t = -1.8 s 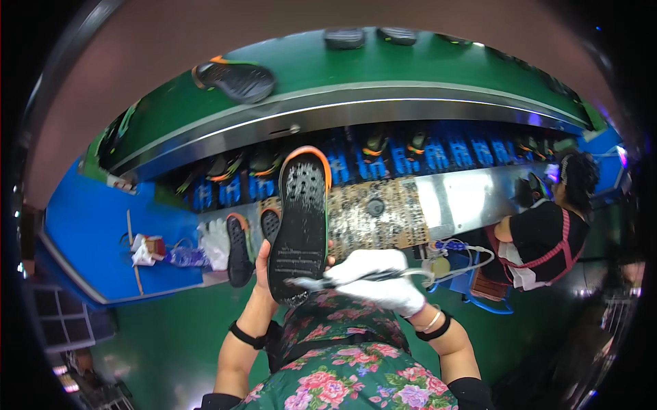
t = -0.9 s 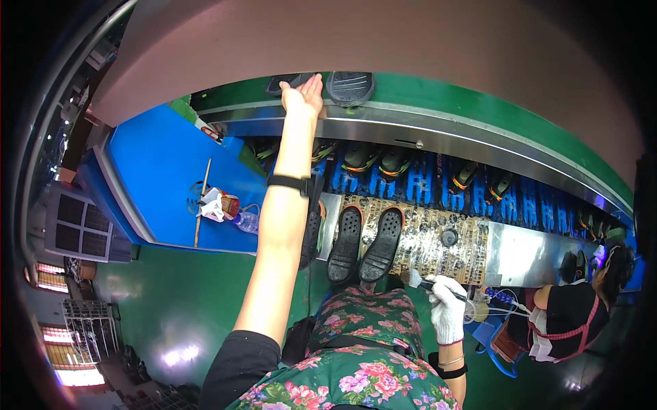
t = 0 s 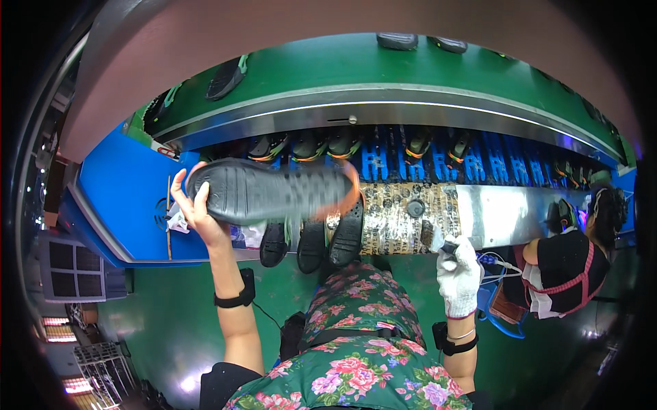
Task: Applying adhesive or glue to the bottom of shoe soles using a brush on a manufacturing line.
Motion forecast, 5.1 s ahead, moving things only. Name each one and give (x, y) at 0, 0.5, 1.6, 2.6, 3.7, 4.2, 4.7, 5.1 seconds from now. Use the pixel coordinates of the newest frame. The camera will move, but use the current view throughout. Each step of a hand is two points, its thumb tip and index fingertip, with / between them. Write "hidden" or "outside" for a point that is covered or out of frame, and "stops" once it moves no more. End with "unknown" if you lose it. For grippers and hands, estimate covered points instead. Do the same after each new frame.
glue brush with feed tube: (450, 249) (410, 253) (403, 239) (380, 257) (389, 268) (385, 277) stops
black sole with orange-green trim: (272, 191) (378, 281) (376, 248) (362, 232) (344, 203) (339, 197) (340, 194) (341, 189)
left hand: (206, 183)/(193, 168) (340, 232)/(393, 249) (341, 233)/(388, 227) (331, 220)/(385, 223) (299, 201)/(381, 202) (294, 200)/(380, 192) (318, 197)/(378, 203) (297, 197)/(378, 196)
right hand: (461, 248)/(459, 239) (421, 264)/(420, 245) (404, 256)/(400, 240) (384, 279)/(382, 265) (392, 286)/(394, 278) (390, 291)/(393, 280) (393, 290)/(396, 282) (389, 294)/(392, 287)

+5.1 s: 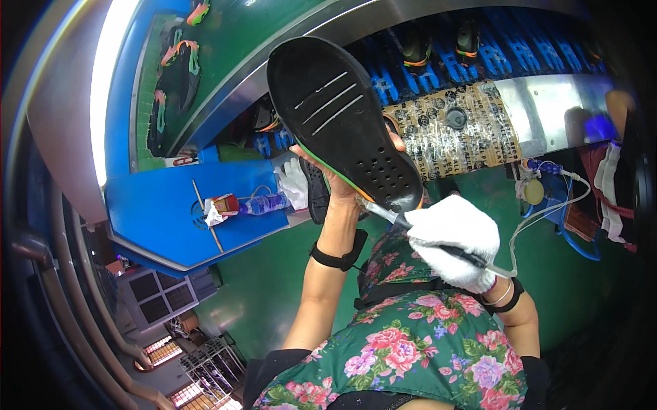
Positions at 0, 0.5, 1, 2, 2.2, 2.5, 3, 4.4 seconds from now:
glue brush with feed tube: (409, 223) (435, 212) (423, 225) (461, 184) (462, 196) (464, 191) (446, 165) (416, 209)
black sole with orange-green trim: (342, 128) (351, 127) (400, 130) (417, 165) (416, 168) (419, 160) (440, 168) (377, 123)
left hand: (283, 159)/(378, 123) (289, 152)/(384, 114) (320, 131)/(417, 115) (400, 161)/(425, 158) (385, 163)/(416, 162) (368, 185)/(418, 156) (397, 178)/(448, 169) (341, 134)/(414, 102)
right hand: (419, 243)/(417, 236) (441, 223)/(442, 210) (431, 248)/(420, 242) (460, 189)/(458, 174) (457, 209)/(456, 193) (467, 206)/(468, 194) (449, 196)/(441, 178) (427, 223)/(422, 210)

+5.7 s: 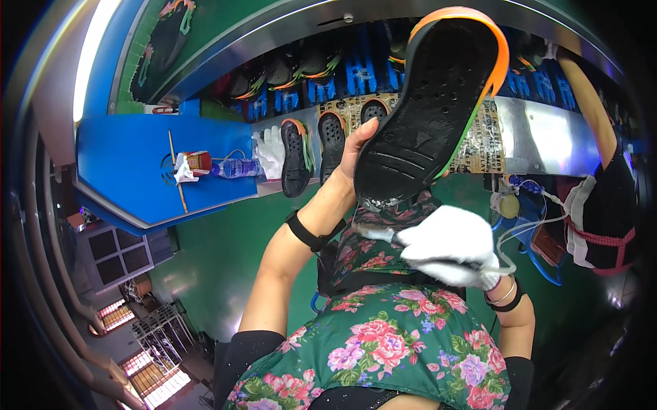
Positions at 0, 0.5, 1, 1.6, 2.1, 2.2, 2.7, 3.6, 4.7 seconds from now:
glue brush with feed tube: (402, 239) (411, 217) (404, 171) (377, 192) (435, 177) (422, 176) (409, 90) (441, 148) (405, 160)
black sole with orange-green trim: (429, 113) (407, 101) (375, 119) (367, 109) (298, 116) (298, 114) (350, 126) hidden (196, 3)
black sole with orange-green trim: hidden hidden hidden hidden outside outside hidden hidden (381, 191)
left hand: (365, 116)/(424, 117) (357, 101)/(409, 102) (340, 120)/(387, 112) (338, 109)/(370, 107) (265, 126)/(338, 105) (268, 126)/(336, 105) (315, 131)/(373, 128) outside (340, 146)/(399, 154)
right hand: (414, 254)/(407, 245) (424, 221)/(424, 208) (409, 185)/(402, 178) (390, 210)/(382, 202) (447, 187)/(446, 165) (434, 184)/(429, 163) (405, 113)/(400, 96) (441, 154)/(441, 140) (413, 173)/(410, 152)

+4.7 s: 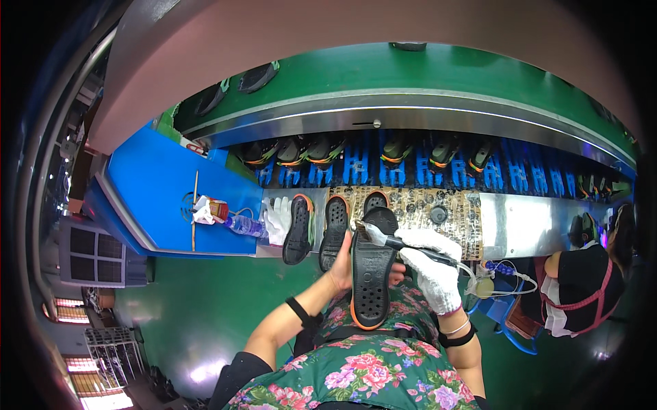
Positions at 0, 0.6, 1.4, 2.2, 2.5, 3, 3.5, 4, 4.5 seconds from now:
glue brush with feed tube: (398, 244) (423, 201) (410, 220) (390, 253) (391, 259) (389, 264) (396, 267) (391, 275) (393, 278)
black sole with orange-green trim: (373, 269) (395, 240) (392, 234) (385, 229) (381, 224) (370, 213) (367, 205) (361, 201) (360, 199)
left hand: (344, 227)/(392, 239) (350, 219)/(403, 212) (350, 211)/(392, 200) (345, 204)/(408, 213) (337, 201)/(405, 214) (318, 198)/(396, 201) (309, 194)/(389, 197) (304, 189)/(385, 196) (339, 185)/(385, 204)
right hand: (403, 254)/(403, 239) (417, 229)/(416, 213) (410, 252)/(408, 235) (400, 273)/(400, 259) (400, 275)/(398, 265) (391, 291)/(388, 280) (400, 283)/(402, 276) (397, 289)/(398, 281) (398, 292)/(401, 283)

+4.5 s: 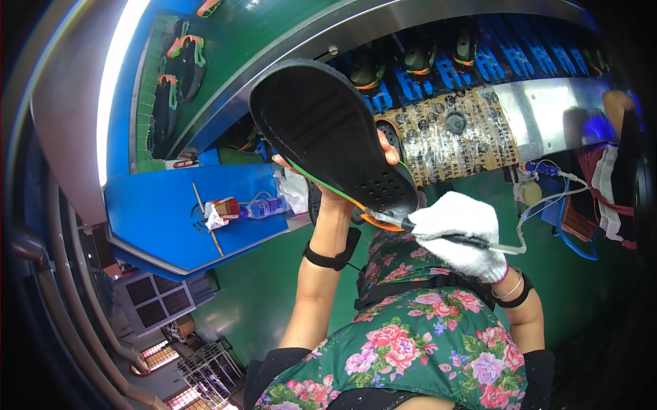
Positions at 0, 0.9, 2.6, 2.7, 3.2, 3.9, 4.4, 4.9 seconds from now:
glue brush with feed tube: (411, 223) (424, 220) (420, 244) (437, 213) (448, 200) (452, 149) (443, 165) (430, 172)
black sole with orange-green trim: (335, 146) (357, 140) (416, 170) (407, 165) (413, 176) (443, 171) (427, 159) (402, 138)
left hand: (304, 141)/(367, 139) (289, 150)/(381, 109) (369, 118)/(433, 142) (369, 133)/(422, 142) (368, 173)/(406, 165) (409, 175)/(452, 173) (391, 169)/(437, 161) (366, 151)/(438, 134)
right hand: (423, 238)/(421, 228) (435, 236)/(438, 229) (431, 252)/(427, 241) (451, 217)/(447, 204) (449, 211)/(447, 203) (455, 191)/(438, 165) (457, 189)/(457, 182) (437, 204)/(427, 194)

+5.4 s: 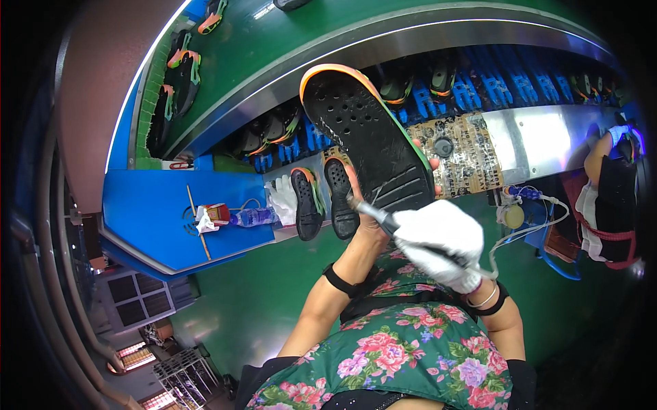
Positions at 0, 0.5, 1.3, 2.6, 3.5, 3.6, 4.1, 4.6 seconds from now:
glue brush with feed tube: (392, 222) (409, 218) (400, 242) (450, 131) (421, 206) (428, 204) (443, 212) (485, 235)
black sole with orange-green trim: (372, 149) (357, 147) (398, 142) (409, 179) hidden hidden hidden hidden
black sole with green trim: (292, 3) (292, 3) (292, 3) (292, 3) (285, 18) (284, 19) (282, 23) outside
left hand: (334, 164)/(414, 142) (326, 160)/(403, 132) (345, 159)/(406, 150) (371, 176)/(419, 181) (214, 81)/(236, 74) (262, 39)/(265, 39) (253, 58)/(246, 56) outside
right hand: (407, 241)/(402, 229) (416, 241)/(411, 228) (406, 265)/(396, 261) (457, 152)/(449, 140) (421, 209)/(420, 198) (427, 208)/(426, 196) (442, 214)/(441, 204) (485, 239)/(487, 228)

